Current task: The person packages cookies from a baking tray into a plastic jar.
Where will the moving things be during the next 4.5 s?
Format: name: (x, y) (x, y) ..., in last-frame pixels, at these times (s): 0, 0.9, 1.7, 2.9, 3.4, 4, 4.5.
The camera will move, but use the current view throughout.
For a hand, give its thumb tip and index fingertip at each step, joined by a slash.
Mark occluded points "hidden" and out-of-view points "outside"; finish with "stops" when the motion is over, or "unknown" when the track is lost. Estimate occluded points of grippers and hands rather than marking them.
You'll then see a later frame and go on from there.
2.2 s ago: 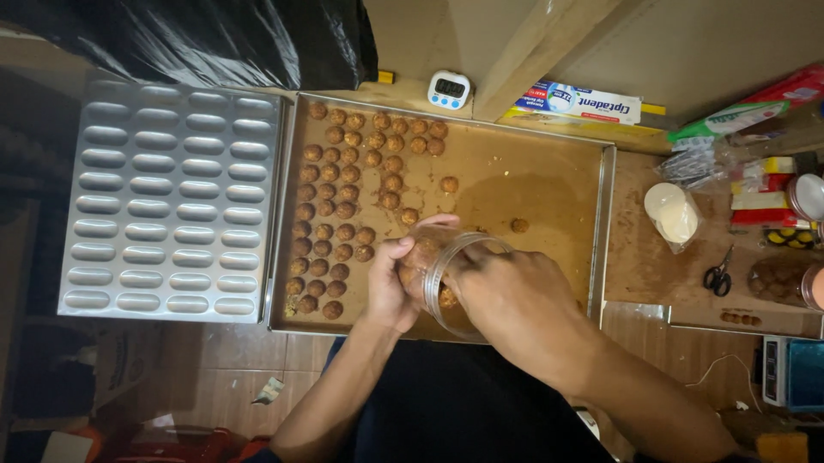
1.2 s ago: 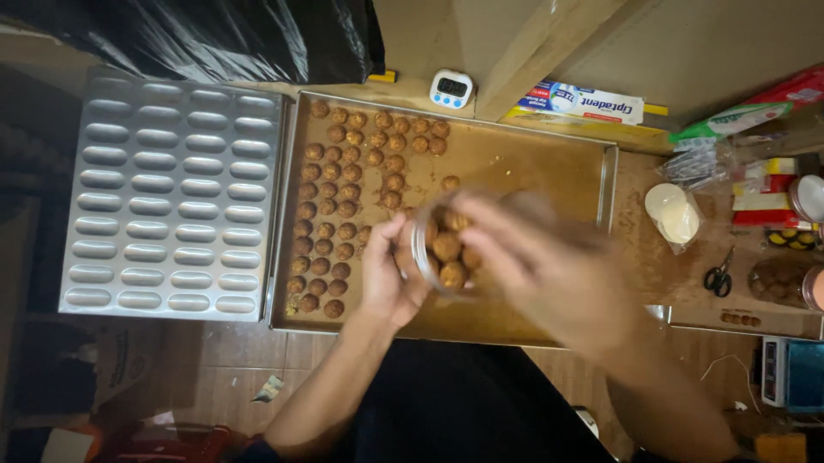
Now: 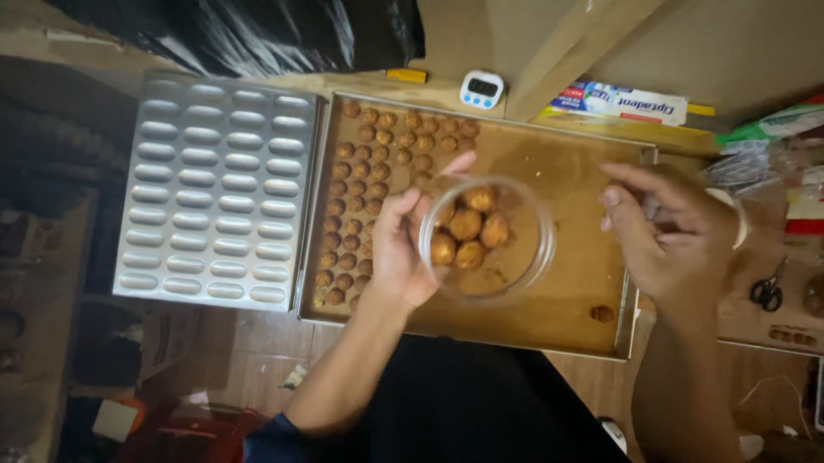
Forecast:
clear plastic jar: (479, 237) (295, 295) (333, 283) (447, 280) (446, 282) (439, 283) (362, 281)
round golden cookie: (491, 282) (491, 282) (490, 284) (424, 270) hidden hidden hidden
left hand: (412, 189)/(473, 156) (253, 275)/(295, 237) (293, 256)/(333, 227) (406, 248)/(446, 226) (406, 248)/(447, 228) (403, 254)/(444, 236) (323, 259)/(366, 235)
right hand: (611, 192)/(612, 168) (523, 259)/(513, 230) (485, 302)/(487, 279) (445, 304)/(433, 264) (466, 304)/(441, 267) (452, 314)/(433, 271) (518, 198)/(518, 193)

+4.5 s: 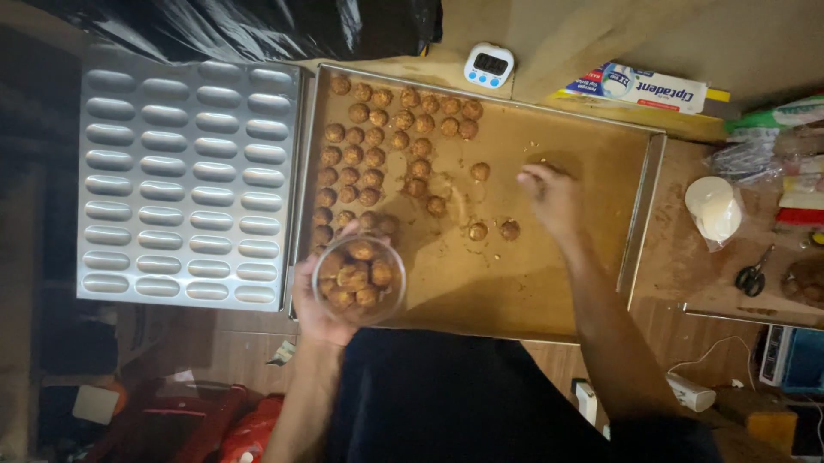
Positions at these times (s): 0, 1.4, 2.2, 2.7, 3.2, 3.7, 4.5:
clear plastic jar: (358, 278) (310, 296) (311, 292) (325, 293) (375, 268) (397, 265) (414, 274)
round golden cookie: (449, 126) (449, 126) (438, 125) (428, 148) (313, 286) hidden hidden
left hand: (314, 256)/(360, 226) (256, 277)/(308, 242) (256, 275)/(306, 239) (264, 268)/(314, 231) (319, 243)/(366, 211) (356, 238)/(399, 212) (378, 245)/(424, 222)
right hand: (521, 175)/(521, 170) (481, 109)/(470, 101) (450, 141)/(445, 117) (445, 161)/(448, 136) (383, 297)/(389, 277) (387, 264)/(398, 255) (412, 300)/(417, 254)

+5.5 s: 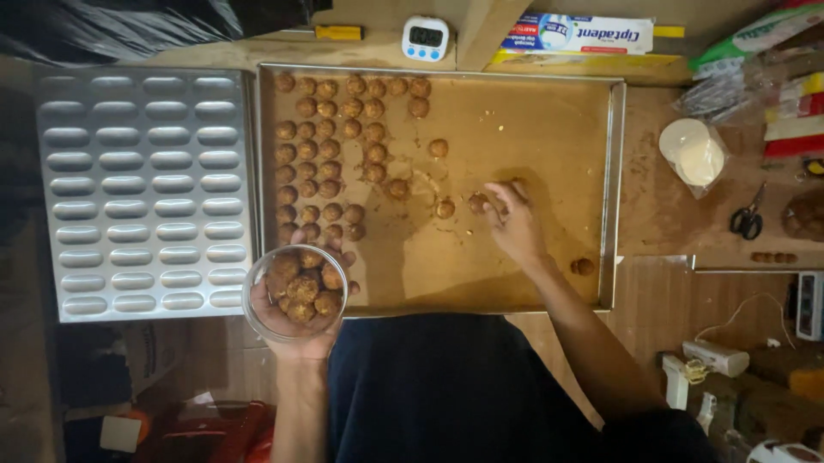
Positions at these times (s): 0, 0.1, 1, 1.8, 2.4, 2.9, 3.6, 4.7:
clear plastic jar: (297, 291) (298, 296) (303, 290) (312, 276) (317, 270) (341, 263) (375, 242) (373, 237)
round golden cookie: (398, 86) (398, 86) (398, 86) (398, 86) (397, 89) (383, 136) (261, 235) (250, 244)
left hand: (256, 279)/(303, 232) (255, 286)/(301, 238) (257, 290)/(298, 247) (265, 276)/(304, 237) (268, 273)/(305, 234) (283, 260)/(321, 220) (317, 227)/(359, 196) (317, 223)/(357, 193)
right hand: (487, 205)/(487, 185) (480, 194)/(480, 176) (418, 110)/(398, 71) (419, 113)/(409, 77) (412, 114)/(407, 92) (407, 150)/(404, 123) (361, 246)/(339, 219) (379, 235)/(350, 209)

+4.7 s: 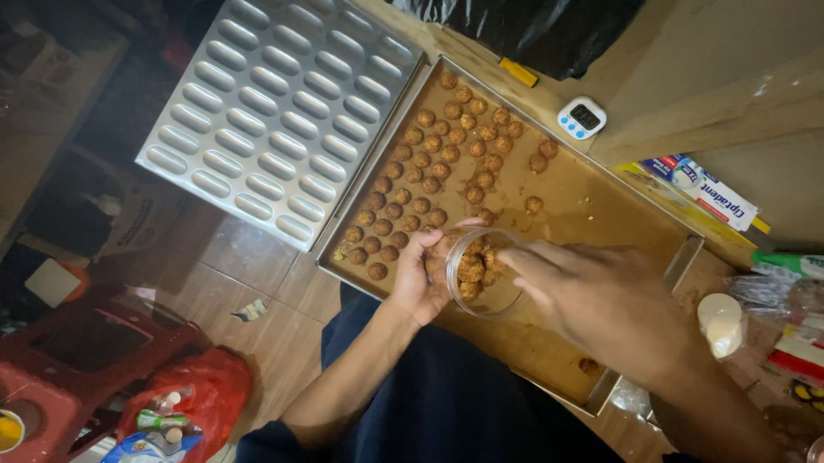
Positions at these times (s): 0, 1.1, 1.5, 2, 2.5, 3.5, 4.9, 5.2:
clear plastic jar: (478, 269) (411, 273) (388, 275) (385, 281) (419, 272) (444, 267) (434, 272) (411, 272)
round golden cookie: (484, 179) (484, 179) (484, 179) (480, 181) (528, 199) hidden hidden hidden
left hand: (437, 230)/(481, 222) (372, 234)/(420, 221) (348, 239)/(398, 217) (341, 244)/(390, 225) (371, 235)/(417, 218) (399, 234)/(436, 214) (389, 234)/(437, 215) (368, 236)/(416, 218)
right hand: (525, 285)/(508, 247) (557, 195)/(555, 189) (492, 198)/(477, 185) (497, 198)/(476, 182) (525, 211)/(531, 188) (443, 299)/(458, 271) (502, 271)/(511, 252) (566, 189)/(564, 184)

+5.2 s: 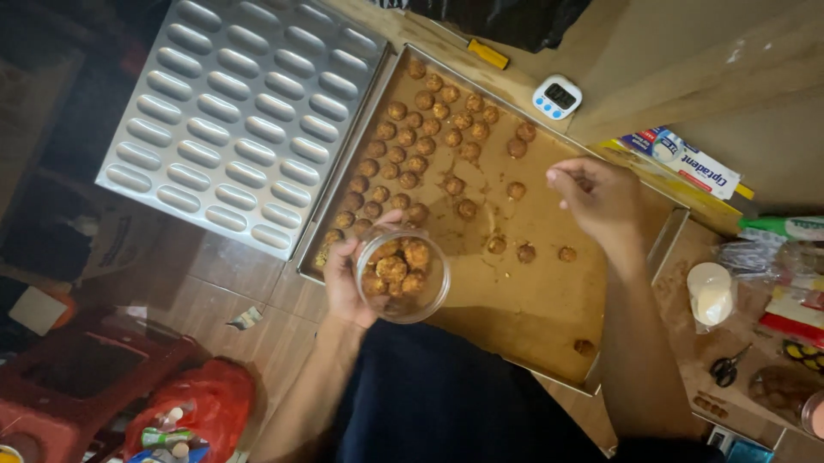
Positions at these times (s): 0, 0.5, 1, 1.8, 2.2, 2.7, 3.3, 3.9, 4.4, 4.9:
clear plastic jar: (400, 271) (408, 276) (417, 278) (407, 280) (364, 272) (353, 275) (382, 278) (388, 260) (383, 267) (358, 268)
left hand: (352, 238)/(401, 214) (358, 235)/(408, 211) (369, 236)/(419, 213) (363, 241)/(415, 218) (319, 242)/(369, 212) (305, 248)/(354, 217) (325, 246)/(371, 214) (337, 241)/(377, 210) (334, 249)/(370, 219) (305, 248)/(346, 218)
right hand: (553, 174)/(550, 170) (516, 193)/(516, 191) (510, 213)/(510, 208) (530, 209)/(529, 201) (550, 190)/(555, 172) (495, 169)/(490, 154) (471, 166)/(470, 146) (408, 292)/(414, 293) (400, 285)/(404, 286) (486, 246)/(509, 241)

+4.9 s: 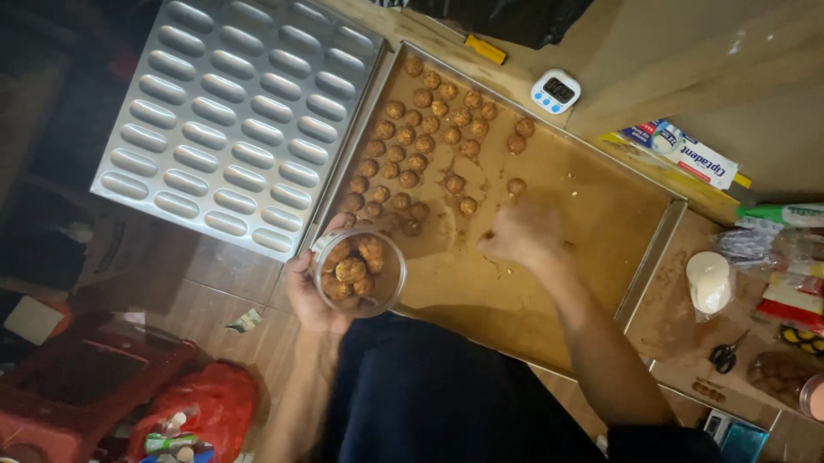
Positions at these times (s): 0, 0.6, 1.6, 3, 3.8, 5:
clear plastic jar: (358, 270) (381, 273) (395, 258) (308, 277) (328, 267) (327, 264)
round golden cookie: (488, 239) (466, 253) stops
left hand: (304, 252)/(344, 220) (321, 244)/(366, 211) (346, 235)/(385, 208) (252, 255)/(301, 219) (272, 239)/(321, 208) (270, 236)/(320, 203)
right hand: (486, 242)/(508, 236) (461, 239)/(482, 233) (437, 272)/(435, 239) (432, 156)/(418, 135) (431, 156)/(421, 126) (430, 157)/(421, 142)

